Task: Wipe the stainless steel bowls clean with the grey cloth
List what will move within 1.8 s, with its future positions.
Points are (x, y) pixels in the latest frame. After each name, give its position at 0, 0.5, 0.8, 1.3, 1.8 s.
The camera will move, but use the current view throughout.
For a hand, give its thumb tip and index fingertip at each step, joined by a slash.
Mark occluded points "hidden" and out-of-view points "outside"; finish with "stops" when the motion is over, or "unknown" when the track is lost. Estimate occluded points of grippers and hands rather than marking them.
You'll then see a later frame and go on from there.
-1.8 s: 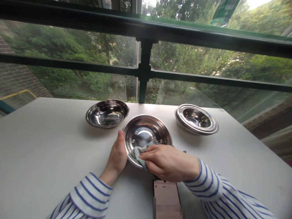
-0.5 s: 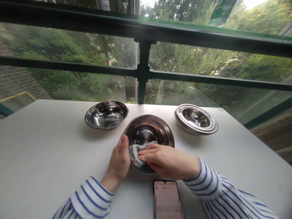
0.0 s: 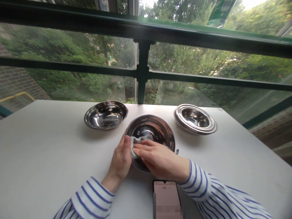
stainless steel bowl: (150, 143) (146, 140) (147, 139) stops
grey cloth: (138, 147) (136, 151) (137, 151) (137, 151) (147, 151)
left hand: (127, 136)/(135, 130) (122, 135)/(129, 128) (123, 135)/(127, 125) (123, 135)/(124, 122) (124, 135)/(125, 121)
right hand: (145, 157)/(133, 154) (141, 167)/(134, 165) (144, 169)/(135, 163) (143, 168)/(136, 161) (151, 166)/(144, 163)

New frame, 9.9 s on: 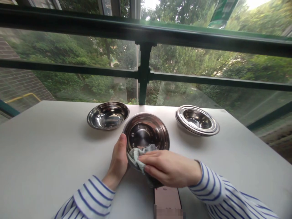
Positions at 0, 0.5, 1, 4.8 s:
grey cloth: (141, 158) (157, 143) (156, 146) (167, 140)
right hand: (147, 168)/(145, 173) (158, 154)/(160, 159) (157, 155)/(157, 159) (164, 137)/(154, 133)

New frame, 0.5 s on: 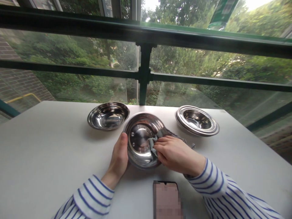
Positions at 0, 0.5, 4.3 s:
grey cloth: (157, 143) (156, 146) (167, 140)
right hand: (158, 154)/(160, 159) (157, 156)/(157, 159) (164, 137)/(154, 133)

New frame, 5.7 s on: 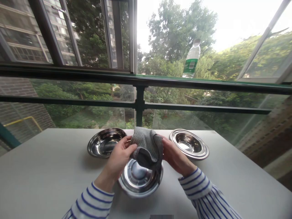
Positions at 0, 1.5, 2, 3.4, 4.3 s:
stainless steel bowl: (140, 174) (140, 174) (140, 174) (145, 176) (146, 176)
grey cloth: (147, 148) (150, 151) (142, 150) (141, 162) (140, 178)
left hand: (140, 144)/(139, 137) (138, 141)/(139, 139) (117, 157)/(116, 153) (131, 167)/(136, 164) (131, 166)/(137, 165)
right hand: (159, 141)/(151, 136) (156, 148)/(152, 145) (153, 156)/(146, 150) (144, 173)/(143, 175) (143, 189)/(143, 196)

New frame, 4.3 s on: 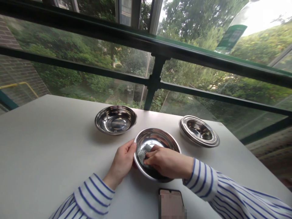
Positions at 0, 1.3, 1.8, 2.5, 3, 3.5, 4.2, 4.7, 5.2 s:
grey cloth: (146, 155) (156, 141) (143, 143) (141, 150) (153, 160) (152, 147) (148, 144) (154, 141) (156, 143)
right hand: (149, 164)/(148, 169) (159, 147)/(156, 148) (146, 155)/(144, 155) (148, 164)/(145, 166) (164, 168)/(160, 175) (158, 156)/(154, 160) (153, 155)/(149, 156) (156, 149)/(153, 151) (162, 149)/(160, 151)

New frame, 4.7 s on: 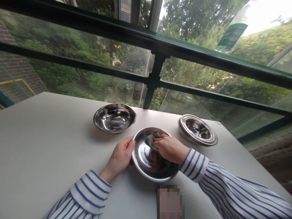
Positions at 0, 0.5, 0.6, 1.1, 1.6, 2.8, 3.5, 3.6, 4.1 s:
grey cloth: (153, 140) (155, 141) (160, 149) (143, 151) hidden (144, 155) (149, 139) (142, 143) (142, 142)
right hand: (155, 147)/(152, 149) (160, 147)/(159, 149) (168, 154)/(167, 157) (151, 162)/(147, 163) unknown

